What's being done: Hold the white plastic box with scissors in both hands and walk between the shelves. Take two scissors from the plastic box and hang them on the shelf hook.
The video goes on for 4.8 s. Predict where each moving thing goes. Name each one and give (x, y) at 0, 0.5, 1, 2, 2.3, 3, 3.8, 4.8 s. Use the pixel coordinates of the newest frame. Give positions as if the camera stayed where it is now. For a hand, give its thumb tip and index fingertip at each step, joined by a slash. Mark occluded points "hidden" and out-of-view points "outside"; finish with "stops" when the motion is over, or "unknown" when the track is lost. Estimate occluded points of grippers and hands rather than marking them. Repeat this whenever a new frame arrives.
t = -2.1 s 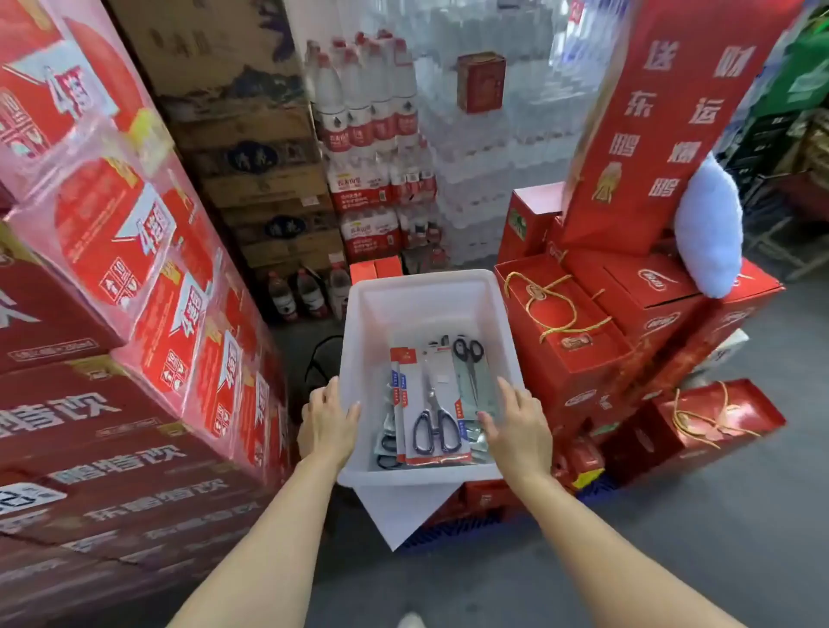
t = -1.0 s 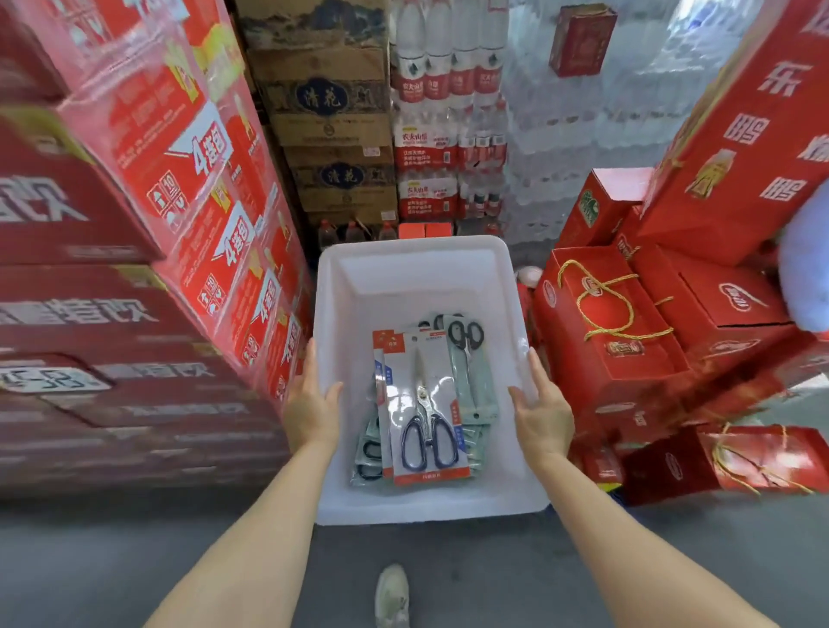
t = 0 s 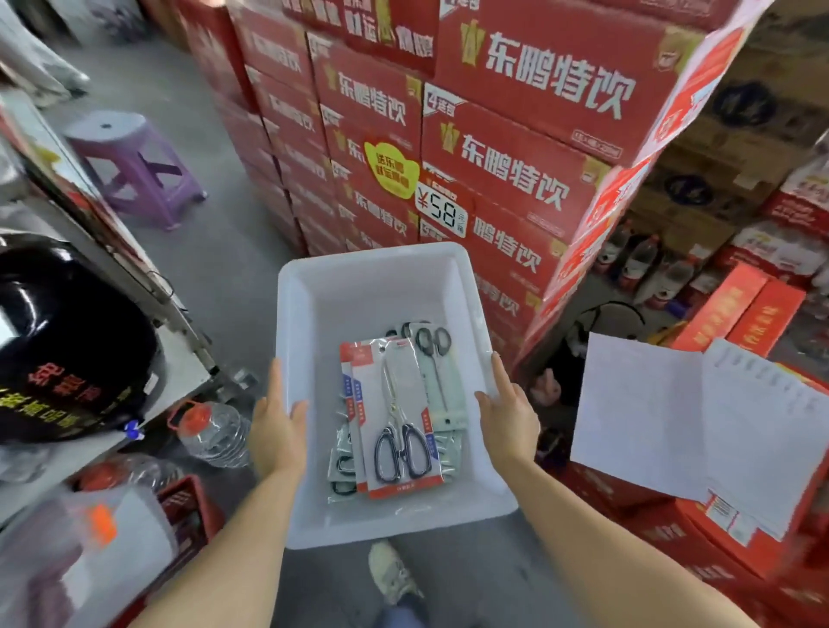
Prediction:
white plastic box: (389, 392) (282, 271) (238, 194) (150, 110) (133, 98) (112, 109) (120, 140) (138, 159)
large scissors in red and white pack: (395, 417) (287, 286) (245, 202) (147, 100) (128, 82) (91, 80) (94, 105) (108, 124)
large scissors in red and white pack: (351, 408) (248, 294) (211, 218) (124, 115) (106, 98) (74, 95) (80, 115) (92, 128)
small scissors in pale green pack: (442, 375) (327, 247) (274, 174) (174, 91) (153, 78) (126, 89) (131, 120) (146, 139)
left hand: (301, 400)/(273, 360) (193, 292)/(153, 260) (162, 212)/(122, 183) (82, 106)/(48, 83) (67, 90)/(35, 70) (41, 88)/(16, 73) (56, 116)/(38, 105) (85, 120)/(74, 118)
right hand: (483, 388)/(500, 349) (364, 251)/(371, 213) (303, 163)/(304, 132) (189, 72)/(186, 53) (164, 56)/(160, 37) (123, 59)/(125, 47) (123, 90)/(125, 81) (111, 120)/(120, 118)

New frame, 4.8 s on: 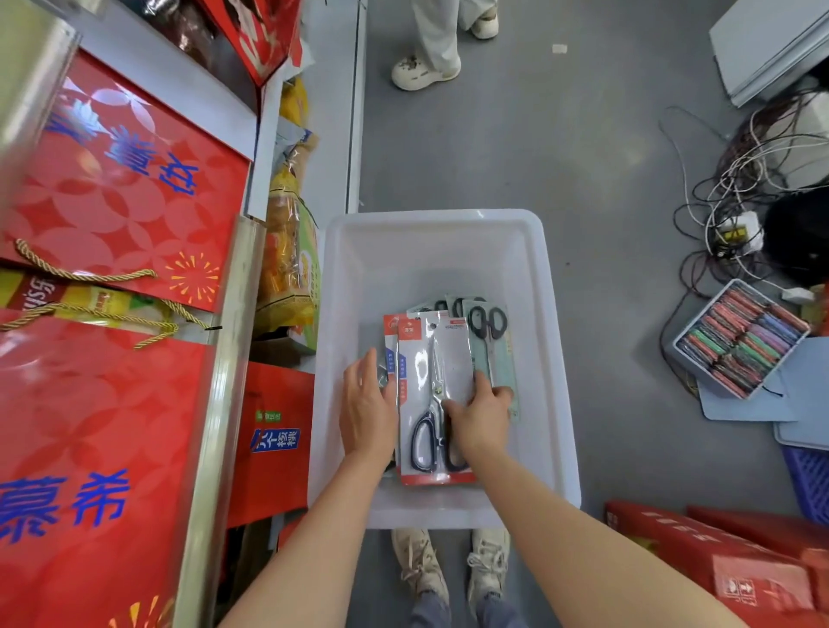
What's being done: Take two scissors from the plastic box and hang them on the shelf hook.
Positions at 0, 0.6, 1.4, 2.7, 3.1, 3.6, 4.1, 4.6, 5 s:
large scissors in red and white pack: (435, 399) (476, 398) (384, 232) hidden hidden hidden hidden hidden hidden
large scissors in red and white pack: (394, 382) (418, 392) (214, 256) hidden hidden hidden hidden hidden hidden
left hand: (391, 378)/(371, 346) (411, 384)/(374, 354) (151, 254)/(144, 249) unknown
right hand: (449, 399)/(472, 378) (511, 389)/(512, 362) (460, 230)/(477, 159) unknown

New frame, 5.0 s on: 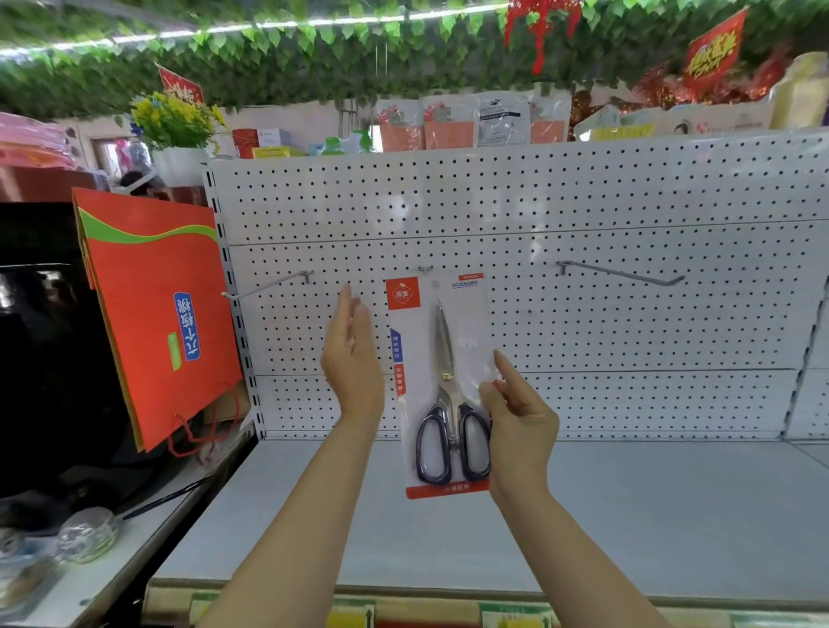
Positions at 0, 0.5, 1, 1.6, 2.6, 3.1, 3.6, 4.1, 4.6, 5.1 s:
large scissors in red and white pack: (443, 383) (433, 381) (434, 360) (420, 358) stops
left hand: (364, 305)/(345, 285) (439, 323)/(410, 273) (435, 322)/(408, 270) (527, 361)/(504, 291) outside outside outside outside outside outside
right hand: (483, 385)/(497, 351) (463, 388)/(475, 356) (463, 376)/(457, 385) (565, 381)/(582, 348) outside outside outside outside outside outside

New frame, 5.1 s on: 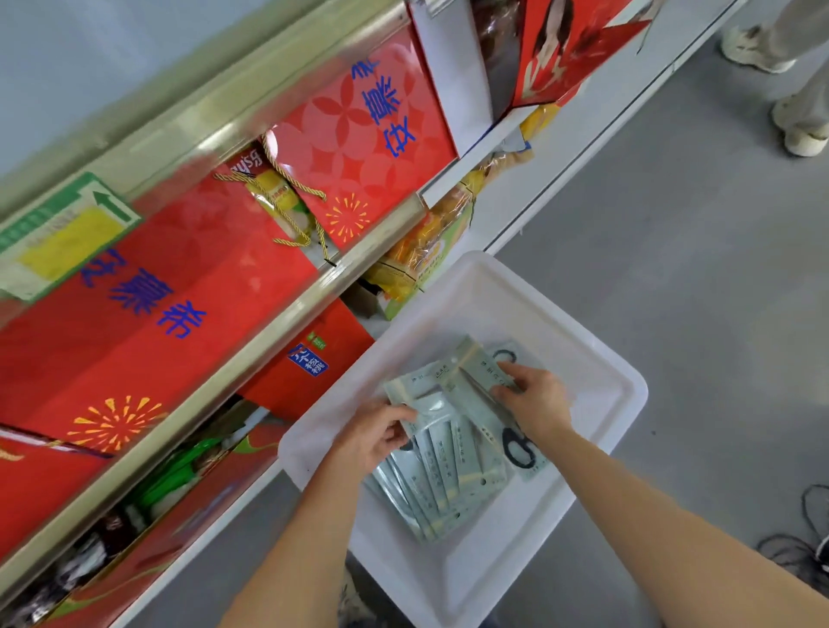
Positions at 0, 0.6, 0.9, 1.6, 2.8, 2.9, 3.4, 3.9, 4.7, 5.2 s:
small scissors in pale green pack: (492, 407) (458, 380) (380, 330) hidden hidden hidden hidden hidden hidden hidden
small scissors in pale green pack: (425, 399) (374, 365) (254, 376) hidden hidden hidden hidden hidden hidden hidden
left hand: (421, 419)/(415, 400) (350, 349)/(344, 346) (168, 302)/(190, 294) unknown
right hand: (494, 383)/(496, 359) (462, 362)/(465, 330) (374, 317)/(373, 264) unknown

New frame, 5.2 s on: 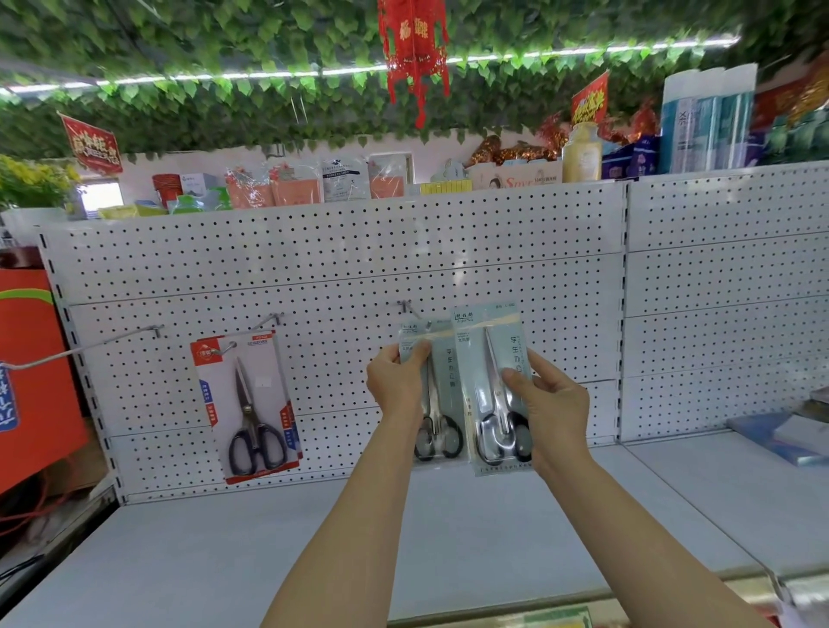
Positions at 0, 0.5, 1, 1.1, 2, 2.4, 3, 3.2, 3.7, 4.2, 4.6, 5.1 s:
small scissors in pale green pack: (494, 388) (491, 384) (495, 382) (494, 381) (460, 380) (439, 379) (430, 377) (426, 368) (408, 354) stops
small scissors in pale green pack: (431, 392) (431, 393) (434, 380) (430, 380) (386, 399) (323, 423) (362, 416) (377, 415) (408, 412) (422, 412) (432, 410) (447, 399)
left hand: (426, 340)/(423, 348) (421, 337)/(417, 356) (432, 334)/(428, 335) (426, 332)/(420, 335) (372, 345)/(369, 362) (314, 367)/(307, 367) (353, 357)/(348, 355) (364, 353)/(359, 350) (396, 352)/(391, 351) (406, 333)/(404, 311) (407, 329)/(409, 316) (383, 332)/(415, 297)
right hand: (503, 374)/(519, 348) (501, 371)/(517, 347) (503, 368)/(518, 341) (501, 368)/(517, 340) (470, 367)/(489, 344) (449, 369)/(458, 347) (441, 371)/(454, 356) (437, 364)/(444, 348) (426, 346)/(421, 332) (430, 356)/(430, 347) (434, 347)/(436, 320) (453, 336)/(465, 310)

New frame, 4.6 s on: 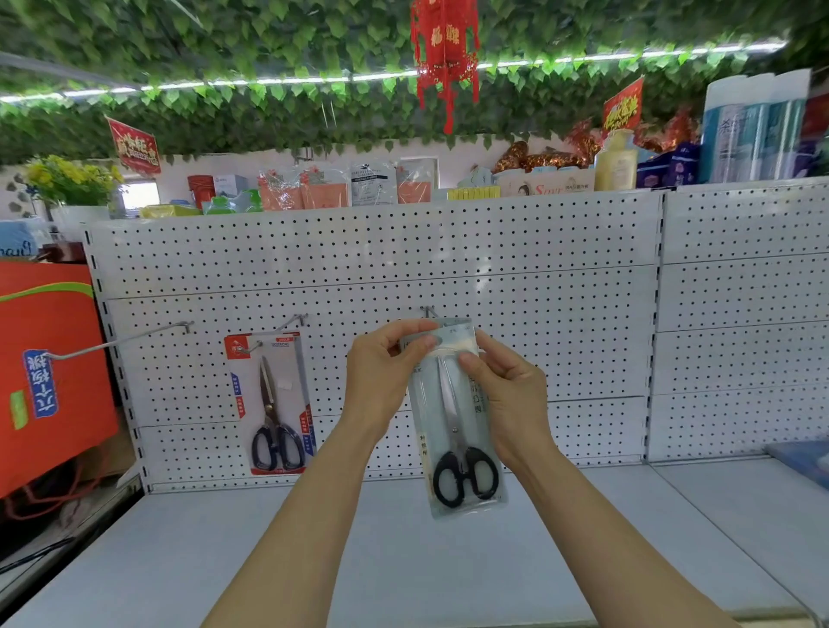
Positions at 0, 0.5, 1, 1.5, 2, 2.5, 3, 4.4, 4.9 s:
small scissors in pale green pack: (453, 420) (469, 408) (465, 397) (452, 392) (451, 378) (448, 392) (448, 392) hidden hidden
left hand: (432, 336)/(435, 323) (407, 338)/(440, 304) (427, 336)/(464, 317) (446, 338)/(455, 321) (450, 334)/(448, 299) (467, 368)/(456, 317) outside outside outside
right hand: (460, 356)/(462, 329) (479, 345)/(492, 320) (474, 338)/(489, 317) (463, 343)/(473, 325) (463, 341)/(474, 328) (515, 370)/(531, 333) outside outside outside

